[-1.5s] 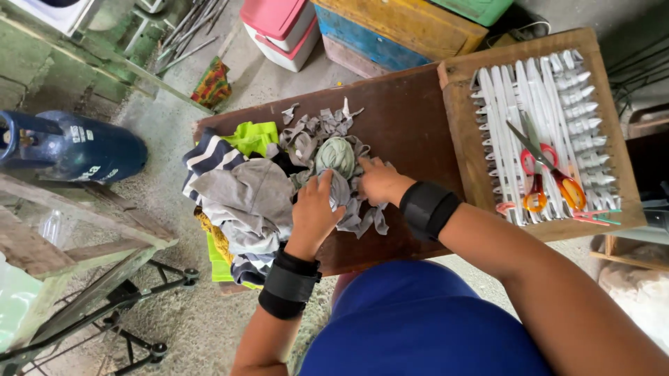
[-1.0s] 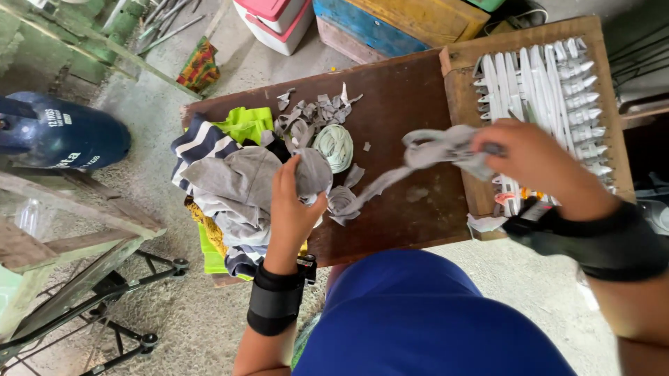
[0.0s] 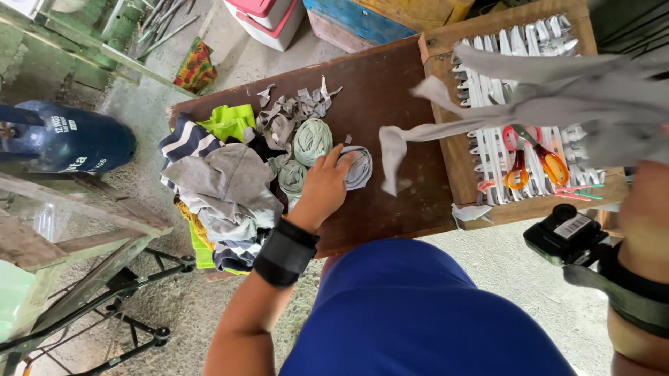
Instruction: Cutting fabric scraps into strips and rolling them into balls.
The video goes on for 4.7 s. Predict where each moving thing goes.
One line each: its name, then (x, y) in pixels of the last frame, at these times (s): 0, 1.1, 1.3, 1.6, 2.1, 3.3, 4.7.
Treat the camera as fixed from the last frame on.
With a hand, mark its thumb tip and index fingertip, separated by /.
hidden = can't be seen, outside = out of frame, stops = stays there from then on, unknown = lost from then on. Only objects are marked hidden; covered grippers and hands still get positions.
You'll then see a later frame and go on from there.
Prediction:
blue-grey fabric ball: (354, 167) (343, 183) stops
loose bunched grey fabric strip: (580, 102) (415, 194) (407, 204) (399, 191) (408, 189) (412, 197) (402, 196)
small warm-grey fabric ball: (317, 197) (317, 197) (317, 197) hidden hidden (345, 212) (333, 206)
left hand: (340, 179)/(352, 153) (347, 207)/(351, 204) (396, 213)/(402, 202) (347, 201)/(350, 193) (330, 200)/(331, 189) (344, 240)/(349, 184) (340, 205)/(320, 193)
right hand: (582, 166)/(585, 153) (450, 211)/(440, 180) (383, 229)/(368, 160) (421, 199)/(412, 190) (453, 185)/(440, 176) (427, 185)/(425, 177) (383, 173)/(386, 179)

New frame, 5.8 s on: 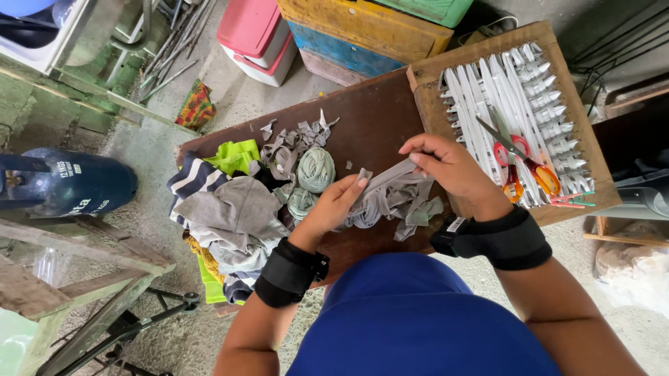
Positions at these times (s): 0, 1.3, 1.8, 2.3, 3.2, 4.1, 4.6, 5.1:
loose bunched grey fabric strip: (410, 196) (403, 208) (402, 212) (403, 215) stops
left hand: (363, 183)/(373, 192) (355, 178)/(362, 186) (349, 175)/(352, 175) (353, 178)/(346, 158) (357, 188)/(357, 179) (355, 178)/(353, 174) (349, 174)/(348, 171) (368, 193)/(369, 184)
right hand: (411, 160)/(401, 156) (369, 167)/(360, 169) (370, 168)/(372, 174) (362, 177)/(354, 180) (370, 170)/(370, 172) (363, 188)/(367, 179) (360, 189)/(365, 183) (374, 178)/(366, 178)

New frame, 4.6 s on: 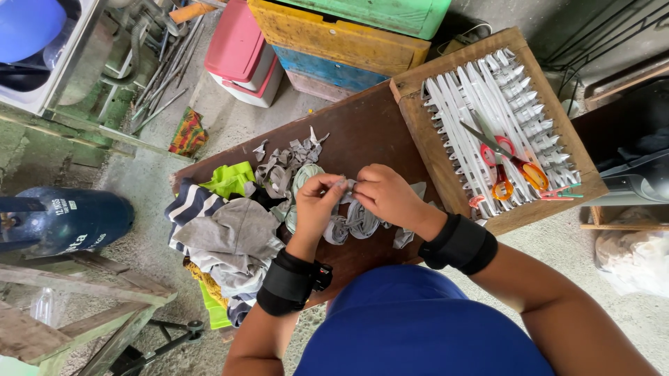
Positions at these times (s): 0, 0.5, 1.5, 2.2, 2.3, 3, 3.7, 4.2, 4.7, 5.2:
left hand: (343, 185)/(341, 182) (362, 202)/(363, 194) (362, 195)/(361, 185) (359, 191)/(365, 177) (361, 192)/(366, 179) (364, 182)/(365, 173) (365, 191)/(364, 184) (356, 191)/(353, 191) (359, 196)/(355, 194) (363, 218)/(356, 217)
right hand: (355, 199)/(359, 193) (367, 188)/(360, 188) (371, 190)/(374, 189) (369, 187)/(374, 189) (371, 189)/(375, 191) (376, 179)/(379, 176) (377, 186)/(371, 186) (373, 187)/(374, 187) (381, 202)/(380, 191) (413, 213)/(419, 208)

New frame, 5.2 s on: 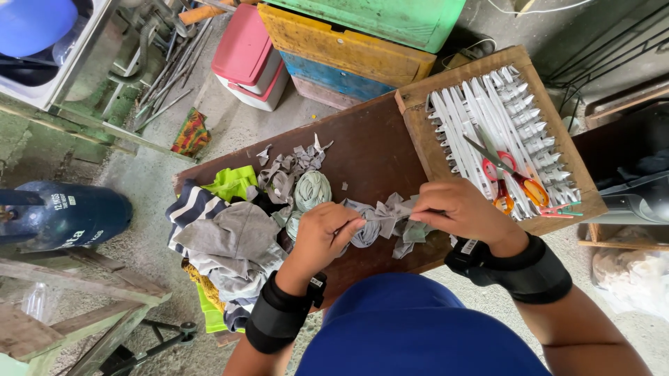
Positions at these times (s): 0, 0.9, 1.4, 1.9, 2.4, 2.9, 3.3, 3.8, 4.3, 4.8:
orange-handled scissors: (503, 170) (503, 170) (503, 170) (503, 170) (503, 170) (503, 170) (503, 170) (503, 167) (525, 167) (405, 166)
left hand: (364, 221)/(357, 220) (384, 222)/(387, 212) (406, 247)/(396, 209) (393, 231)/(391, 220) (390, 228)/(387, 216) (383, 235)/(383, 220) (371, 226)/(379, 216) (373, 200)/(374, 195) (375, 196)/(381, 185) (388, 201)/(391, 192)
right hand: (414, 220)/(420, 215) (403, 227)/(400, 204) (398, 223)/(398, 216) (406, 224)/(407, 221) (402, 225)/(404, 210) (413, 227)/(419, 221) (431, 233)/(434, 227) (503, 206)/(517, 196) (536, 206)/(543, 189) (405, 195)/(406, 157)

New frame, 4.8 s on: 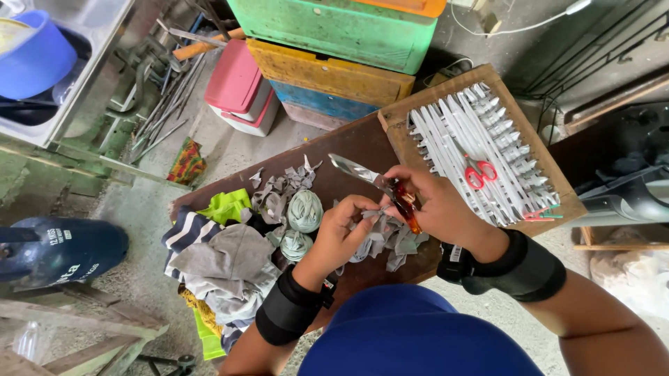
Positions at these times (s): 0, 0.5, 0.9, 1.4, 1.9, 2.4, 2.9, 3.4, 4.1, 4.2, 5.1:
orange-handled scissors: (383, 185) (379, 180) (381, 187) (380, 197) (442, 203) (438, 229) (428, 246) (416, 245) (405, 210) (399, 208) (385, 198)
left hand: (373, 219)/(375, 210) (373, 216)/(368, 202) (371, 222)/(374, 211) (371, 220)/(371, 213) (360, 221)/(364, 210) (366, 231)/(371, 217) (370, 247)/(374, 230) (368, 250)/(372, 232) (310, 217)/(302, 182) (315, 216)/(308, 184) (372, 232)/(372, 224)
right hand: (388, 213)/(386, 176) (383, 204)/(385, 172) (384, 212)/(384, 178) (382, 211)/(383, 179) (449, 236)/(439, 191) (462, 253)/(441, 218) (449, 279)/(423, 243) (435, 280)/(409, 239) (417, 246)/(414, 211) (409, 242)/(409, 207) (390, 223)/(384, 191)

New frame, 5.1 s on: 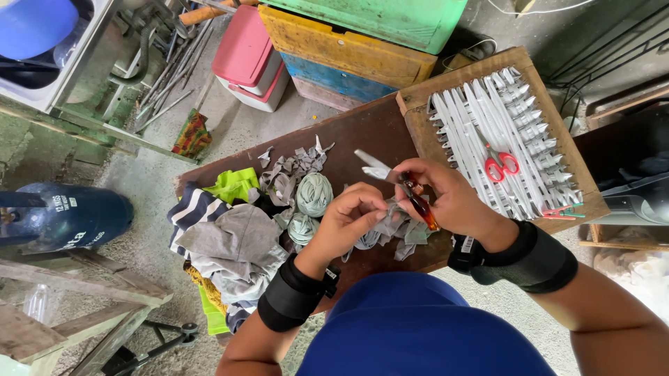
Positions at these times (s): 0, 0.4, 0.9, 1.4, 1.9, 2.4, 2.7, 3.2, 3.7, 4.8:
loose bunched grey fabric strip: (403, 226) (402, 231) (405, 227) (407, 229) (406, 228) (406, 227) (405, 227) (405, 226) (406, 227) (397, 238)
orange-handled scissors: (399, 182) (398, 178) (446, 212) (439, 224) (431, 233) (428, 242) (427, 242) (424, 238) (462, 182) (502, 182)
left hand: (381, 216)/(382, 208) (381, 224)/(394, 217) (357, 221)/(370, 200) (365, 234)/(381, 213) (372, 241)/(388, 223) (379, 256)/(400, 240) (379, 253)/(398, 236) (376, 251)/(395, 230) (357, 214)/(364, 188) (344, 247)/(330, 231)
right hand: (401, 207)/(397, 174) (398, 203)/(396, 168) (463, 245)/(445, 207) (460, 253)/(434, 219) (455, 262)/(426, 225) (460, 281)/(418, 237) (457, 280)/(415, 235) (453, 276)/(415, 230) (452, 220)/(459, 190) (381, 238)/(366, 216)

